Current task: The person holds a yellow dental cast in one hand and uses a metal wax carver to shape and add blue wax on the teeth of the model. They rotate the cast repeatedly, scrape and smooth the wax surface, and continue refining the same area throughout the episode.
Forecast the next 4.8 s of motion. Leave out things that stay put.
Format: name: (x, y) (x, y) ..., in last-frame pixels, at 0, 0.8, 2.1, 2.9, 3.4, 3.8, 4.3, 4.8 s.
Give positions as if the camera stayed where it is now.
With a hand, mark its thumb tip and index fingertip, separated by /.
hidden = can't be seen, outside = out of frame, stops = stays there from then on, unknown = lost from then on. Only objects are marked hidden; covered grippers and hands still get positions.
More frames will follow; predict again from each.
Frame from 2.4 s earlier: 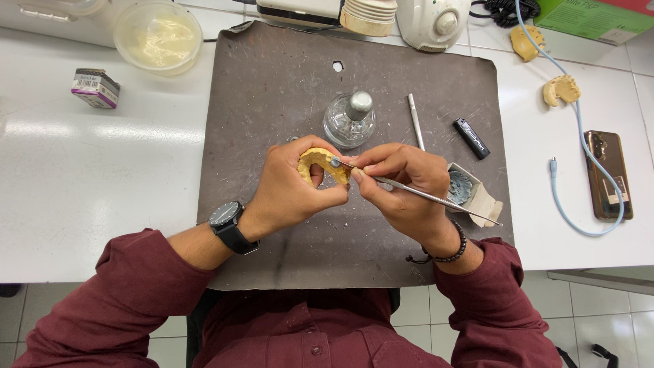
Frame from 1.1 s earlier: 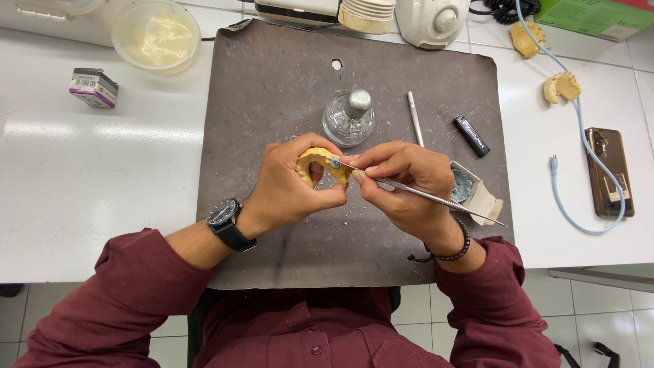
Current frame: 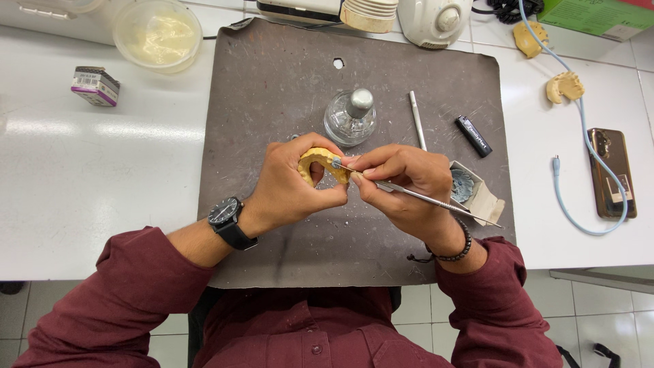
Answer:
metal wax carver: (419, 195) (421, 191) (417, 191) (471, 168) (470, 165) (417, 171) (424, 172) (426, 158)
left hand: (345, 187)/(341, 161) (346, 187)/(340, 160) (347, 185)/(339, 160) (344, 173)/(336, 143) (349, 182)/(344, 153) (354, 184)/(334, 158) (355, 188)/(333, 157) (359, 173)/(325, 145)
right hand: (356, 177)/(371, 176) (357, 175)/(370, 176) (356, 172)/(368, 170) (417, 148)/(389, 139) (456, 131)/(395, 152) (367, 168)/(360, 152) (368, 162)/(370, 153) (365, 152)/(370, 147)

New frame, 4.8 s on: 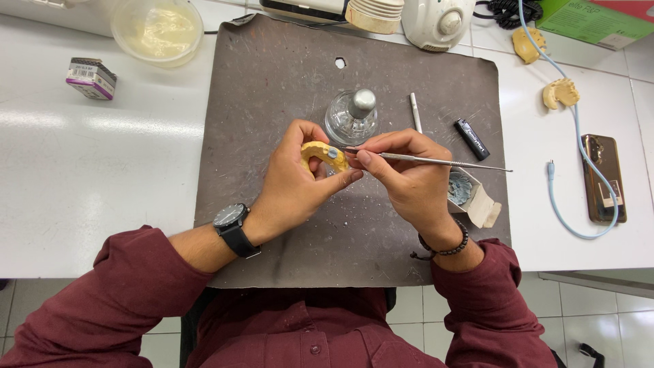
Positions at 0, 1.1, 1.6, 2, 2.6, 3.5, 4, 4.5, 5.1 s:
yellow dental cast with blue wax: (324, 153) (327, 174) (328, 177) (328, 175) (326, 174) (327, 179) (328, 182) (328, 183) (325, 172)
metal wax carver: (426, 160) (425, 166) (420, 168) (423, 170) (423, 175) (429, 173) (424, 173) (421, 176) (429, 171)
left hand: (359, 173)/(326, 145) (347, 194)/(330, 166) (344, 198)/(333, 168) (345, 195)/(329, 168) (349, 194)/(327, 168) (345, 195)/(331, 169) (340, 193)/(333, 170) (336, 196)/(334, 172) (358, 192)/(334, 176)
right hand: (365, 153)/(370, 148) (358, 174)/(371, 173) (355, 182)/(369, 179) (356, 179)/(368, 176) (356, 178)/(367, 175) (358, 181)/(372, 179) (356, 184)/(369, 183) (352, 187)/(365, 188) (364, 170)/(376, 167)

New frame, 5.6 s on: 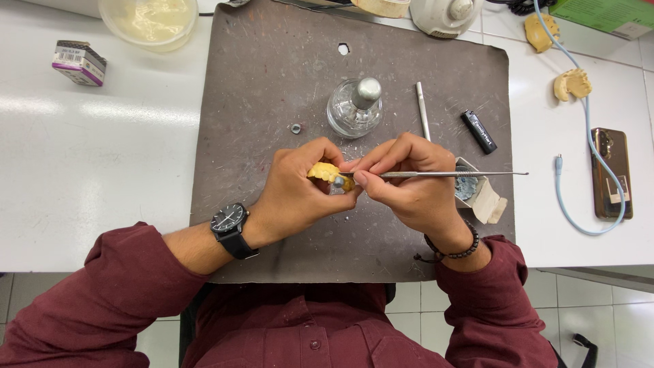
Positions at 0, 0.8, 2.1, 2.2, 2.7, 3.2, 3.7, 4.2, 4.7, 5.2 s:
yellow dental cast with blue wax: (328, 173) (326, 173) (324, 171) (325, 171) (325, 161) (319, 149) (326, 156) (326, 159) stops
metal wax carver: (433, 174) (430, 178) (427, 182) (427, 181) (456, 156) (465, 146) (427, 161) (427, 188) (416, 205) (418, 200)
left hand: (360, 190)/(342, 172) (358, 195)/(342, 174) (354, 194)/(337, 173) (355, 194)/(338, 173) (345, 187)/(322, 144) (353, 166)/(322, 139) (358, 175)/(327, 145) (357, 176)/(329, 146) stops
right hand: (361, 171)/(379, 172) (359, 177)/(375, 178) (357, 178)/(373, 179) (357, 177)/(372, 178) (390, 145)/(398, 142) (411, 122)/(386, 114) (372, 157)/(366, 143) (362, 167)/(376, 163) (350, 174)/(367, 172) (353, 173)/(367, 172)

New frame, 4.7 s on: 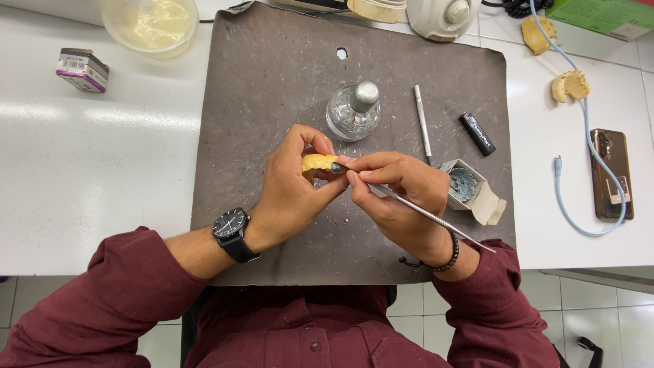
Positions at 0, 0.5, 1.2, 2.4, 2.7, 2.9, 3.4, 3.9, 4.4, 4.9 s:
yellow dental cast with blue wax: (323, 164) (323, 164) (325, 157) (337, 150) (342, 160) (334, 160) (324, 161) stops
metal wax carver: (415, 208) (417, 202) (414, 204) (496, 184) (469, 175) (434, 177) (427, 194) (417, 196) stops
left hand: (352, 175)/(327, 150) (352, 176)/(327, 150) (354, 171)/(330, 146) (347, 189)/(355, 123) (342, 204)/(363, 135) (334, 200)/(361, 128) (356, 186)/(343, 158) (352, 188)/(341, 158) stops
right hand: (349, 177)/(365, 175) (352, 176)/(366, 175) (352, 172)/(369, 171) (453, 154)/(407, 131) (424, 135)/(408, 139) (379, 163)/(382, 149) (362, 171)/(374, 166) (355, 170)/(368, 166) (355, 169)/(366, 167) (354, 172)/(363, 171)

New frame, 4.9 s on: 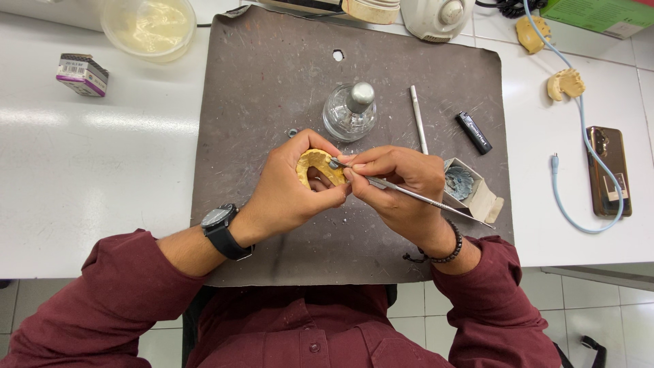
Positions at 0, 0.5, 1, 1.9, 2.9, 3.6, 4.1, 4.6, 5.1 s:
metal wax carver: (413, 194) (418, 194) (418, 195) (424, 194) (423, 198) (427, 200) (429, 197) (429, 196) (474, 181)
left hand: (347, 188)/(336, 159) (349, 189)/(336, 160) (350, 189)/(338, 161) (352, 190)/(339, 161) (350, 192)/(341, 164) (352, 194)/(343, 164) (350, 193)/(342, 164) (349, 192)/(342, 165) (339, 209)/(345, 178)
right hand: (351, 172)/(361, 170) (354, 172)/(365, 171) (354, 173)/(366, 171) (358, 174)/(370, 174) (356, 178)/(366, 176) (358, 179)/(371, 175) (360, 175)/(374, 176) (358, 176)/(368, 175) (404, 156)/(416, 153)

